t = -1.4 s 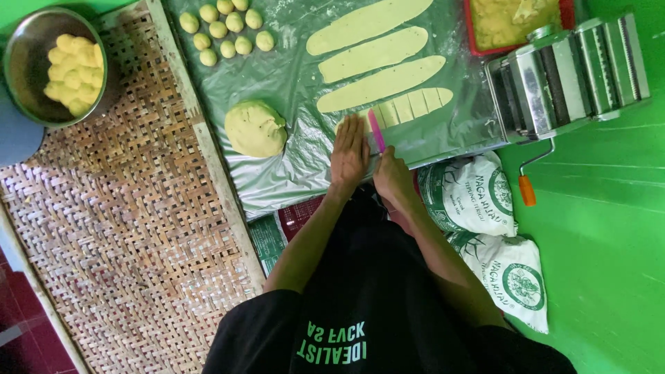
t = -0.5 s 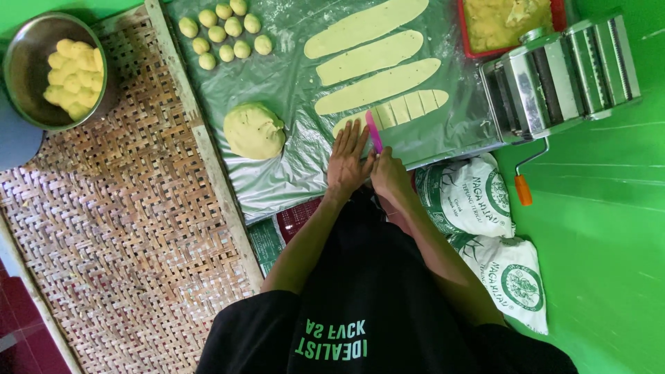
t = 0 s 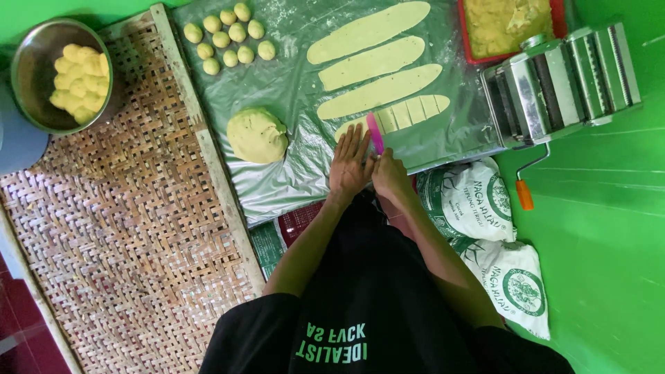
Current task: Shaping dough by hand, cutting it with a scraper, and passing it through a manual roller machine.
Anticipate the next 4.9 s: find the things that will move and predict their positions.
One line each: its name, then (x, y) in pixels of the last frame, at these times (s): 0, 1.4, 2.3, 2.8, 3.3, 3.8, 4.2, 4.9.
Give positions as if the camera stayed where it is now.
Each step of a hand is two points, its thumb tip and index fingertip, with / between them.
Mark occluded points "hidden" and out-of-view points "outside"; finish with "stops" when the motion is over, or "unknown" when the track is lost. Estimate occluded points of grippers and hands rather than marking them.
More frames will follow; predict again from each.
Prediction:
left hand: (372, 153)/(371, 130) (362, 148)/(361, 127) stops
right hand: (379, 159)/(383, 160) (376, 154)/(381, 152) (378, 156)/(382, 153) (376, 154)/(381, 150) (377, 155)/(382, 153) (375, 150)/(380, 147) (376, 150)/(380, 150) (377, 155)/(382, 153)

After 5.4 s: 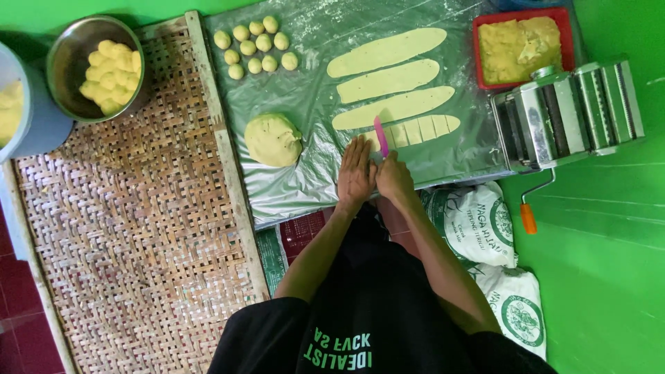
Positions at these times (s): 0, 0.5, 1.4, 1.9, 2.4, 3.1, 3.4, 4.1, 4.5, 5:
pink plastic dough scraper knife: (381, 139) (391, 161) (379, 154) (374, 151) (373, 153) (375, 153) (374, 152) (375, 150) stops
left hand: (372, 160)/(370, 141) (367, 159)/(366, 139) (367, 163)/(366, 142) (372, 164)/(368, 142) (372, 165)/(369, 143) (364, 164)/(361, 146) (372, 167)/(371, 149) (361, 165)/(359, 151) stops
right hand: (383, 165)/(388, 163) (393, 187)/(396, 187) (380, 178)/(385, 178) (377, 174)/(381, 175) (375, 178)/(379, 177) (379, 178)/(382, 176) (377, 176)/(379, 176) (380, 177)/(384, 173) (379, 173)/(383, 169) (379, 172)/(385, 164)

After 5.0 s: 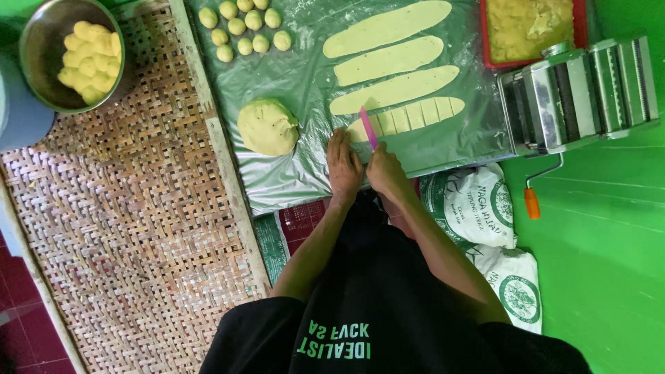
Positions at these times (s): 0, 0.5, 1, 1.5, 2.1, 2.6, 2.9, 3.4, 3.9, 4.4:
pink plastic dough scraper knife: (369, 130) (371, 136) (370, 133) (377, 151) (359, 138) (359, 136) (358, 137) (357, 135) (357, 130) (355, 136)
right hand: (374, 158)/(381, 149) (376, 164)/(381, 156) (376, 160)/(381, 154) (380, 179)/(386, 174) (366, 163)/(371, 161) (365, 159)/(369, 161) (365, 161)/(368, 161) (363, 166)/(370, 154) (364, 160)/(371, 148) (363, 164)/(368, 156)

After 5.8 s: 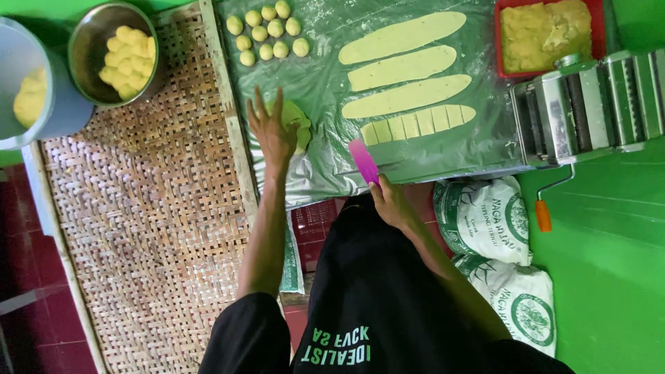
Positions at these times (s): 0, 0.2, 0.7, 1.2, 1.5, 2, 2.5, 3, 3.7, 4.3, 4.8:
pink plastic dough scraper knife: (365, 163) (362, 163) (373, 159) (421, 144) (456, 123) (469, 104) (465, 96) (467, 92) (470, 102) (473, 97) (471, 93)
left hand: (299, 124)/(282, 89) (301, 124)/(303, 107) (298, 123)/(301, 112) (311, 121)/(309, 105) (365, 132)/(367, 111) (444, 119)/(448, 98) (456, 114)/(454, 88) (457, 111)/(454, 83) (461, 119)/(459, 89) (459, 116)/(458, 89) (459, 111)/(458, 90)
right hand: (369, 186)/(373, 186) (366, 185)/(372, 183) (377, 182)/(382, 182) (418, 166)/(416, 174) (449, 148)/(452, 148) (470, 127)/(472, 135) (469, 122)/(471, 126) (471, 120)/(472, 121) (471, 133)/(476, 128) (476, 122)/(479, 128) (474, 120)/(479, 121)

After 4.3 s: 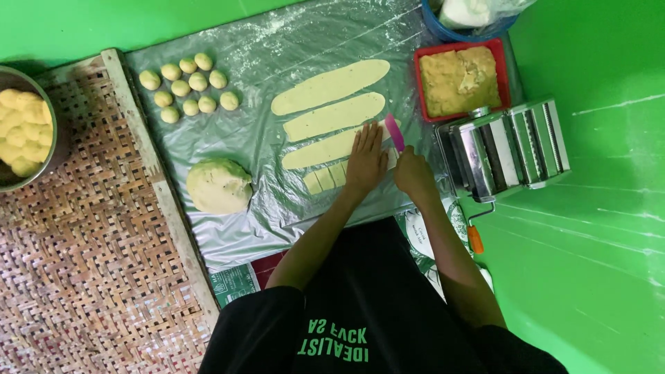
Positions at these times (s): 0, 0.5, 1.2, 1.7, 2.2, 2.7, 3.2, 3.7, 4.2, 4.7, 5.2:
pink plastic dough scraper knife: (395, 134) (393, 130) (398, 137) (403, 147) (399, 142) (395, 129) (396, 129) (404, 147) (395, 136) (387, 135) (386, 132)
left hand: (386, 152)/(381, 127) (385, 149)/(381, 129) (381, 151)/(381, 132) (381, 152)/(381, 132) (382, 153)/(381, 133) (382, 155)/(382, 134) (381, 155)/(382, 134) (378, 151)/(382, 133) stops
right hand: (402, 157)/(405, 161) (400, 155)/(404, 154) (406, 162)/(409, 162) (412, 175)/(415, 173) (407, 167)/(410, 167) (404, 151)/(406, 155) (406, 150)/(408, 154) (412, 172)/(417, 173) (402, 157)/(406, 163) (396, 152)/(398, 159) (395, 152)/(397, 159)

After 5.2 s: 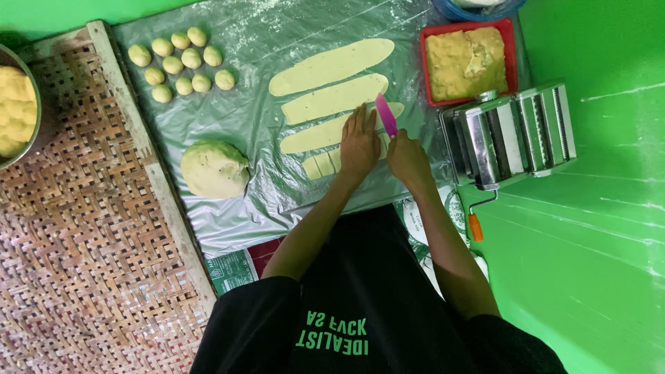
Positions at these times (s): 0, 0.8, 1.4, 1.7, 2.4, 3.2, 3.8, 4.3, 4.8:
pink plastic dough scraper knife: (387, 116) (385, 120) (385, 121) (384, 121) (386, 125) (389, 135) stops
left hand: (375, 133)/(375, 111) (374, 133)/(372, 112) (369, 134)/(369, 115) (371, 133)/(369, 111) (373, 133)/(372, 112) (365, 132)/(367, 116) (364, 132)/(366, 116) (362, 131)/(366, 115) (355, 137)/(364, 126)
right hand: (396, 137)/(397, 145) (394, 142)/(399, 147) (392, 147)/(397, 149) (391, 145)/(395, 149) (393, 147)/(394, 154) (396, 159)/(400, 162) stops

